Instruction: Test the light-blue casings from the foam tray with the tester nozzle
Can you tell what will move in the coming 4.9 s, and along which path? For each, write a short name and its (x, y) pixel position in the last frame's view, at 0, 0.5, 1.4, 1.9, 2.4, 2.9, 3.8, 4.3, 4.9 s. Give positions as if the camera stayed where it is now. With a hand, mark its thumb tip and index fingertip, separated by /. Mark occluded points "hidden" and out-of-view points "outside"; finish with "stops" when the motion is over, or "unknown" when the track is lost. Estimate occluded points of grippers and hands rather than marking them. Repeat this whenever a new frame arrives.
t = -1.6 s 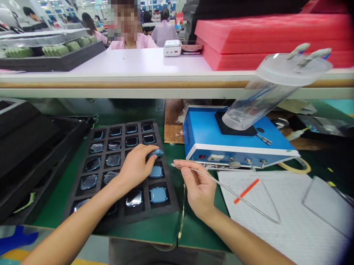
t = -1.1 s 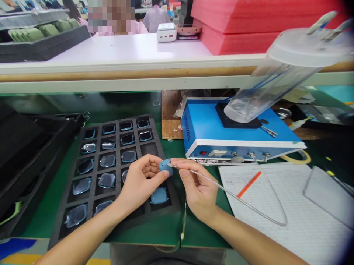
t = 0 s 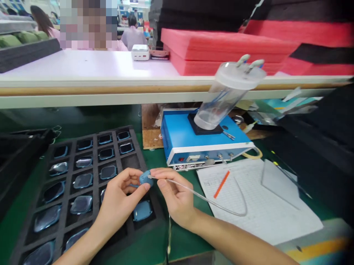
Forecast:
light-blue casing: (146, 179) (146, 178) (146, 178) (146, 178) (146, 178) (145, 178) (140, 162) (131, 165) (131, 165)
light-blue casing: (126, 148) (126, 148) (126, 148) (126, 148) (126, 148) (126, 148) (126, 148) (151, 176) (151, 177)
left hand: (151, 184)/(145, 179) (151, 183)/(146, 178) (150, 184)/(145, 180) (150, 184)/(145, 180) (150, 184)/(144, 180) (146, 182)/(145, 177) (142, 164)/(142, 160) (156, 182)/(151, 175) (155, 183)/(152, 176)

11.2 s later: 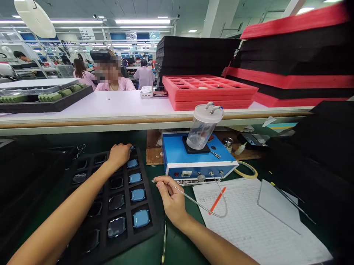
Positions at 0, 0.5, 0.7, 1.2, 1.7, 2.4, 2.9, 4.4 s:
light-blue casing: (132, 149) (154, 180) (151, 180) (149, 181) (150, 182) (154, 180) stops
left hand: (130, 151)/(132, 147) (157, 186)/(156, 183) (156, 187)/(156, 183) (157, 188)/(157, 183) (156, 189)/(157, 184) (156, 187)/(155, 182) (155, 187)/(153, 181) (156, 188)/(155, 184)

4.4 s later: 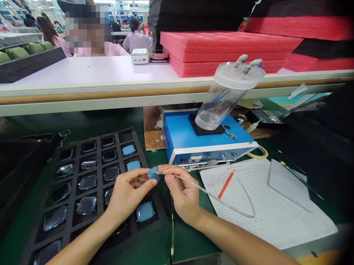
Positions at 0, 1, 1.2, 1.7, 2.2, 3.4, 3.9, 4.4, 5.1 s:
tester nozzle with clear tube: (177, 176) (177, 179) (174, 178) (171, 184) (168, 192) (173, 177) stops
light-blue casing: (154, 174) (146, 166) (125, 132) (124, 141) (126, 138) stops
light-blue casing: (116, 228) (116, 228) (116, 228) (116, 228) (118, 227) (152, 180) stops
left hand: (157, 180)/(156, 174) (143, 162)/(147, 157) (123, 131)/(130, 130) (119, 140)/(124, 135) (116, 233)/(123, 217) (154, 179)/(156, 170) stops
right hand: (168, 175)/(162, 175) (168, 178)/(162, 176) (165, 178)/(160, 177) (162, 185)/(156, 184) (159, 193)/(153, 191) (167, 178)/(162, 176) stops

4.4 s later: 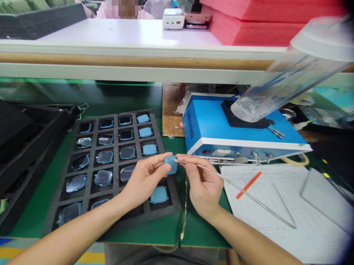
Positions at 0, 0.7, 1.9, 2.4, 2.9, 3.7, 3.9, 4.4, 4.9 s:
tester nozzle with clear tube: (196, 165) (197, 165) (200, 161) (203, 161) (207, 162) (206, 163) (206, 163) (200, 171) (195, 179)
light-blue casing: (171, 164) (170, 164) hidden hidden hidden (169, 158) (169, 159) (172, 170) (170, 173)
right hand: (189, 164)/(183, 162) (190, 164)/(184, 162) (183, 147)/(180, 149) unknown

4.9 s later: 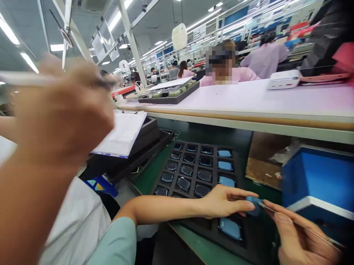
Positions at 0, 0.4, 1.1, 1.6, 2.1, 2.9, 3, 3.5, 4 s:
tester nozzle with clear tube: (293, 223) (297, 222) (310, 213) (315, 215) (316, 215) (315, 215) (314, 215) (319, 216) (306, 224)
light-blue casing: (254, 205) (255, 204) (257, 192) (258, 192) (259, 193) (260, 193) (259, 193) (261, 193) (200, 189)
left hand: (261, 211)/(260, 198) (264, 209)/(262, 196) (268, 193)/(263, 183) (268, 194)/(261, 183) (270, 194)/(262, 183) (270, 195)/(264, 185) (270, 195)/(264, 185) (269, 195)/(263, 184) (203, 187)/(210, 185)
right hand: (275, 211)/(273, 208) (277, 210)/(271, 208) (287, 197)/(274, 192) (288, 199)/(278, 193) (289, 199)/(279, 193) (290, 199)/(277, 193) (290, 198)/(278, 193) (291, 198)/(277, 193) (288, 210)/(275, 201)

